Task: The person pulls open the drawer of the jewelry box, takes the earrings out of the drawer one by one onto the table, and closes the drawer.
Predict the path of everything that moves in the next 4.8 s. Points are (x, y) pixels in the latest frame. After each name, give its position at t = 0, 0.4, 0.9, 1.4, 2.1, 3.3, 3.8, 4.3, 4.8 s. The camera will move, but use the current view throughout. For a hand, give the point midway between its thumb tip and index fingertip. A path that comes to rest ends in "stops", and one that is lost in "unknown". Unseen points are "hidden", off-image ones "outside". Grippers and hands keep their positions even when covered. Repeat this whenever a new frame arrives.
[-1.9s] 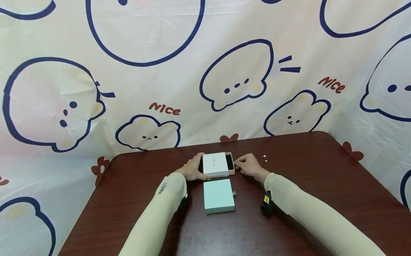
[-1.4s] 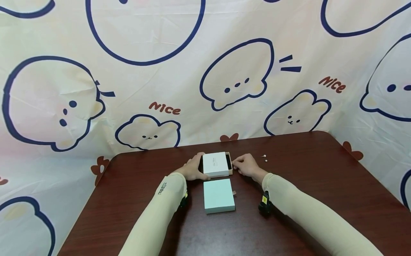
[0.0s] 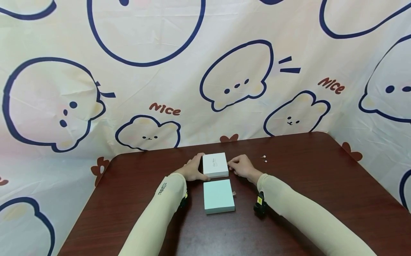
left hand: (203, 165) (203, 165) (203, 165) (203, 165) (204, 165) (193, 163) (196, 169) (201, 177) (203, 182)
right hand: (223, 164) (223, 164) (223, 164) (223, 164) (230, 163) (238, 168) (239, 177) (237, 181) (236, 184)

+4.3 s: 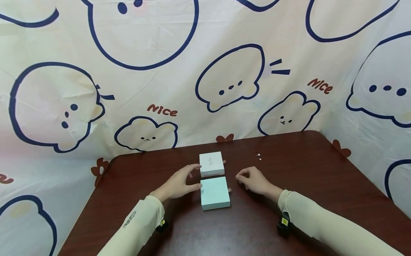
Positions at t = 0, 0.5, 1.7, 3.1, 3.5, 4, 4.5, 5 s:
left hand: (197, 175) (199, 180) (203, 187) (203, 193) stops
right hand: (232, 178) (232, 181) (230, 187) (225, 190) stops

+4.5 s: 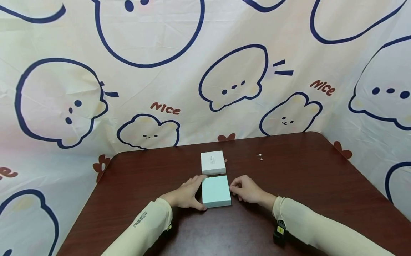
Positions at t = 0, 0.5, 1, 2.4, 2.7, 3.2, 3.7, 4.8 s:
right hand: (226, 190) (226, 190) (226, 190) (227, 190) (227, 190) (229, 190) (231, 189) (237, 187)

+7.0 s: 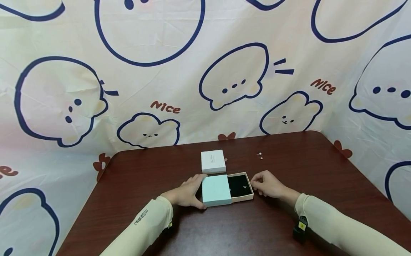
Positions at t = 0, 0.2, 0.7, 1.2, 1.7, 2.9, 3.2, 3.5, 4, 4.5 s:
right hand: (247, 185) (248, 185) (249, 185) (250, 185) (250, 185) (249, 174) (246, 174) (243, 175) (238, 179) (234, 183)

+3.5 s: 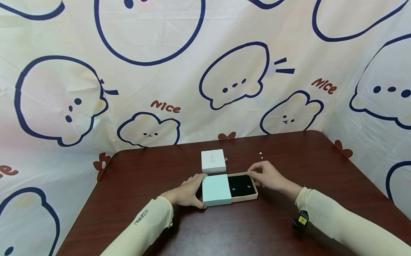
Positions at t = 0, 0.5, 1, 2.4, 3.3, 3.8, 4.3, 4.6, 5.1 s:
small silver earring: (234, 189) (234, 189) (234, 189) (234, 189) (234, 188) (235, 186) (238, 182) (241, 178) (246, 174)
right hand: (244, 174) (238, 178) (234, 182) (232, 190) (233, 189) (232, 186) (235, 183) (238, 180) (243, 176)

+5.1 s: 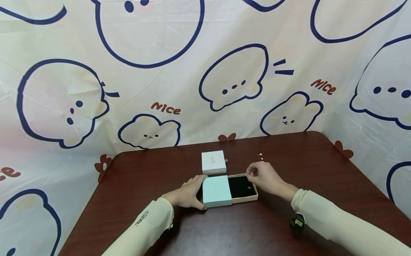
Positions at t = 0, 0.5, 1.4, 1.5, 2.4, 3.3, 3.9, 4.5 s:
small silver earring: (247, 175) (250, 172) (256, 170) (256, 170) (264, 171) (267, 172) stops
right hand: (244, 176) (247, 173) (253, 171) (254, 171) (261, 172) (265, 172) stops

